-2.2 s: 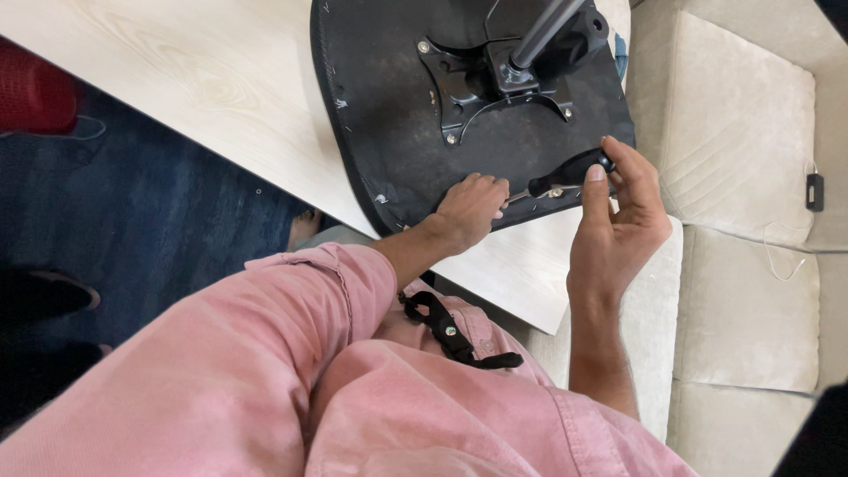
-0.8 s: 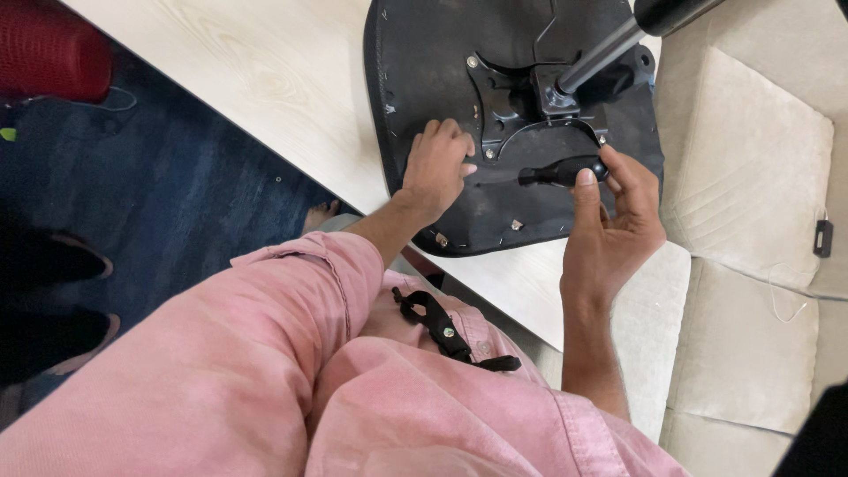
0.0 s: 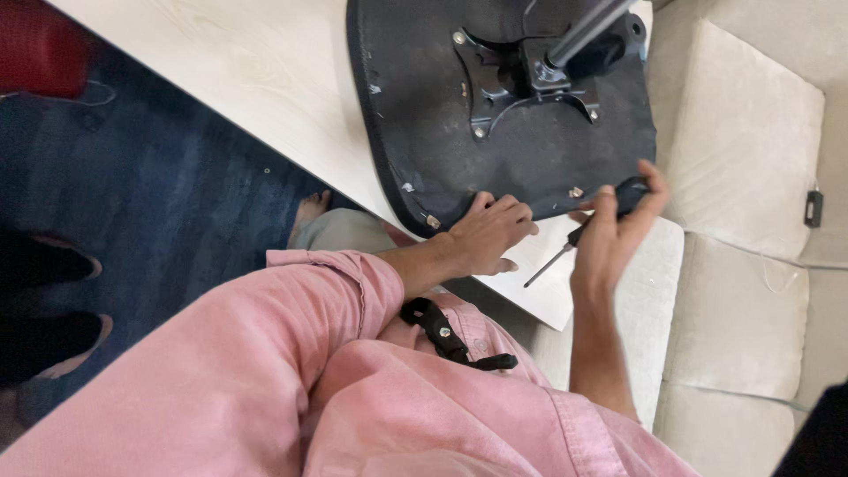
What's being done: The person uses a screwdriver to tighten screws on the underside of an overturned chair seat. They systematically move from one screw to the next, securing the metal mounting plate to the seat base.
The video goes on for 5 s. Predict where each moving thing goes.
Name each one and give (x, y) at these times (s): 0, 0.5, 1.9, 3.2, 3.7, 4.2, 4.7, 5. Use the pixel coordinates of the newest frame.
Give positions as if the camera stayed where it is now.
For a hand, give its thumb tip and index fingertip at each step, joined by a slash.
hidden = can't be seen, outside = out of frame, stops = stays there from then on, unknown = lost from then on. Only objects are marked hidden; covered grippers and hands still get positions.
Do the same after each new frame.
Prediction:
black-handled screwdriver: (590, 225) (549, 246) (532, 269) (472, 236) (472, 204) (474, 197) (479, 193) (484, 197)
black office chair with wheeled base: (517, 82) (508, 72) (492, 88) (426, 77) (417, 83) stops
left hand: (513, 271)/(534, 231) (496, 214)/(515, 198) (470, 226)/(502, 203) (428, 244)/(465, 211) (422, 247)/(452, 212) (428, 246)/(459, 184) (437, 232)/(456, 189) (437, 230)/(455, 201)
right hand: (604, 197)/(637, 169) (546, 191)/(583, 196) (554, 210)/(547, 235) (472, 220)/(498, 202) (474, 189)/(508, 169) (474, 186)/(506, 167) (487, 189)/(521, 167) (492, 189)/(521, 169)

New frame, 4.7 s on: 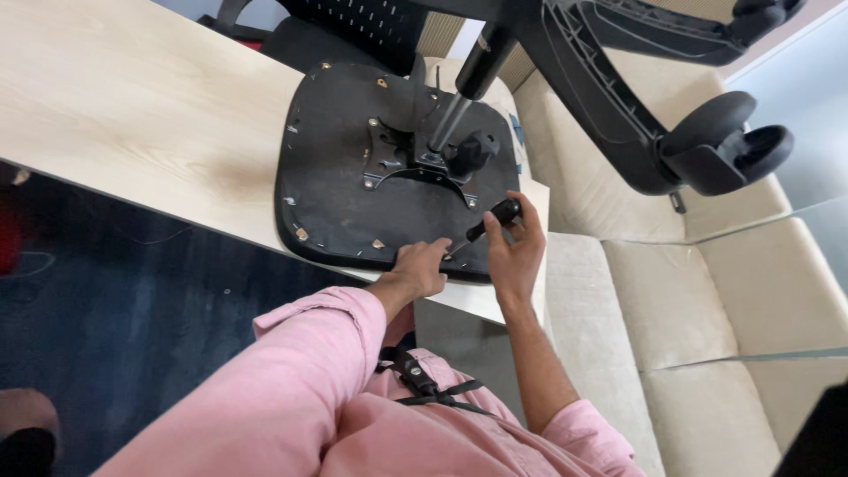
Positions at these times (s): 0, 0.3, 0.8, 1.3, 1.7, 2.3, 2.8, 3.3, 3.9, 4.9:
black-handled screwdriver: (485, 224) (489, 227) (487, 226) (486, 220) (487, 222) (486, 217) (479, 229) (487, 241) (489, 252) (491, 244)
left hand: (445, 277)/(449, 239) (445, 275)/(451, 248) (446, 257)/(449, 257) (447, 257)/(447, 254) (446, 256)/(446, 256) (447, 256)/(446, 253) (469, 255)/(467, 226) (487, 252)/(488, 230) (485, 269)/(484, 244) (489, 257)/(496, 233)
right hand: (491, 219)/(510, 197) (494, 219)/(510, 198) (493, 216)/(511, 194) (490, 211)/(507, 190) (489, 214)/(505, 190) (499, 193)/(510, 185) (501, 215)/(501, 197) (508, 233)/(511, 214) (501, 237)/(505, 224) (503, 239)/(500, 220)

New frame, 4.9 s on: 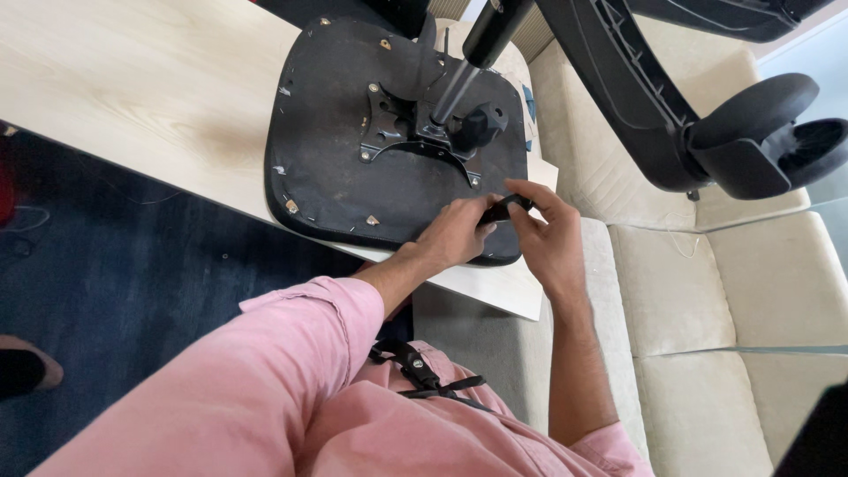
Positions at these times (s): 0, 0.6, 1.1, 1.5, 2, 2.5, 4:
black-handled screwdriver: (497, 212) (501, 210) (498, 200) (494, 196) stops
left hand: (494, 226)/(504, 201) (492, 226)/(502, 210) (499, 217)/(503, 193) (497, 211)/(491, 186) (491, 208)/(497, 184) (494, 210)/(495, 188) (502, 213)/(489, 185)
right hand: (509, 206)/(508, 185) (510, 197)/(504, 175) (506, 197)/(506, 174) (494, 171)/(517, 182) (515, 183)/(516, 164) (507, 185)/(513, 162) (517, 176)/(524, 159)

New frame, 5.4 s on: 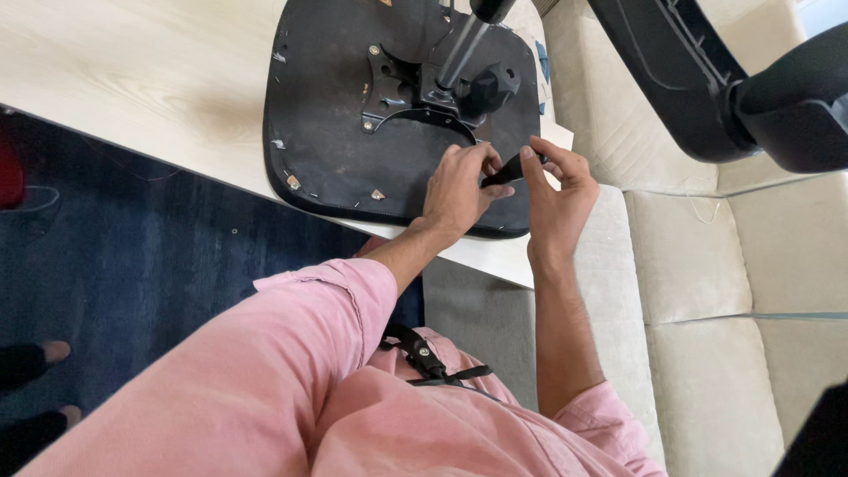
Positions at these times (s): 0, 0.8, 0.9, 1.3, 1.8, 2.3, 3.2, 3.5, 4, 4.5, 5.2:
left hand: (509, 195)/(496, 171) (505, 193)/(496, 168) (510, 187)/(507, 156) (511, 194)/(496, 164) (515, 189)/(507, 160) (507, 184)/(505, 161) (512, 190)/(510, 168) (510, 191)/(512, 164) (516, 190)/(512, 163) (517, 195)/(510, 167) (514, 191)/(521, 170)

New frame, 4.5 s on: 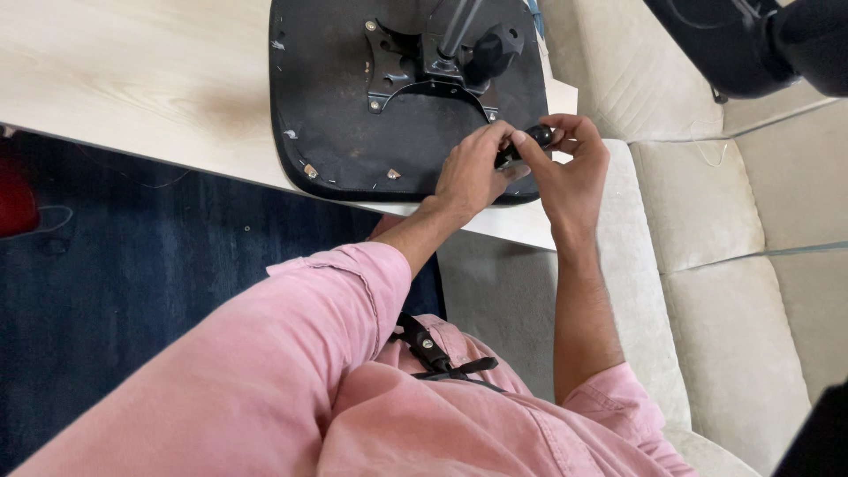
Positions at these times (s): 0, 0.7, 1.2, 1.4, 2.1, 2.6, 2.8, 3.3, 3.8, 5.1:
left hand: (522, 169)/(512, 141) (518, 165)/(523, 142) (527, 172)/(530, 143) (528, 170)/(526, 145) (520, 172)/(518, 134) (506, 171)/(517, 147) (518, 177)/(518, 137) (510, 177)/(507, 154) (509, 168)/(519, 137) (521, 185)/(519, 141)
right hand: (518, 136)/(541, 123) (533, 143)/(534, 114) (536, 142)/(541, 117) (534, 139)/(552, 119) (530, 139)/(539, 137) (516, 135)/(539, 97) (529, 144)/(546, 145) (527, 137)/(551, 136) (521, 140)/(530, 111) (533, 141)/(546, 140)

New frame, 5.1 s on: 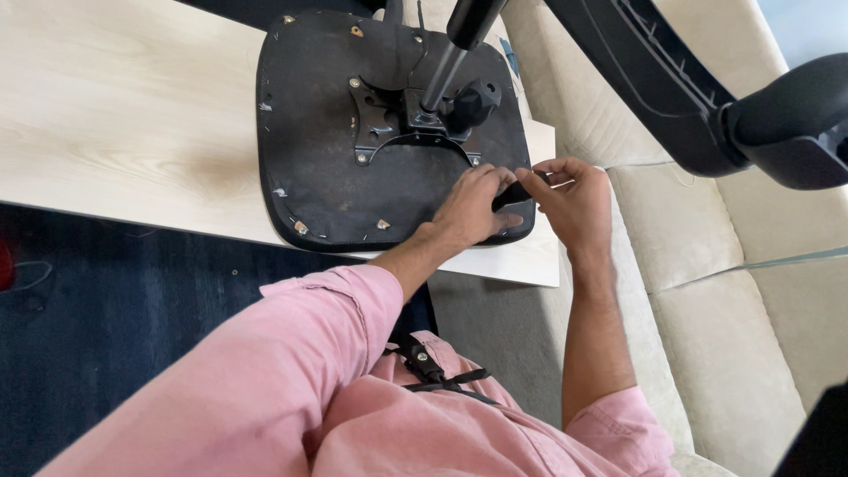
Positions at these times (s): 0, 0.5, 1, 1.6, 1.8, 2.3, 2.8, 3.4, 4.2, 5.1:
black-handled screwdriver: (513, 193) (509, 183) (511, 180) (506, 184) (507, 184) (508, 184) (509, 182) (511, 182) (512, 175) (510, 183)
left hand: (517, 220)/(512, 178) (514, 205)/(507, 183) (515, 203)/(513, 179) (509, 204)/(501, 180) (515, 208)/(497, 187) (510, 205)/(511, 181) (517, 204)/(512, 177) (510, 203)/(503, 178) (513, 192)/(511, 168) (506, 201)/(511, 190)
right hand: (526, 180)/(539, 178) (525, 173)/(534, 161) (524, 154)/(538, 181) (515, 175)/(519, 165) (514, 174)/(526, 150) (523, 176)/(524, 149) (527, 174)/(536, 143) (532, 167)/(534, 150) (531, 164)/(531, 146) (526, 170)/(532, 145)

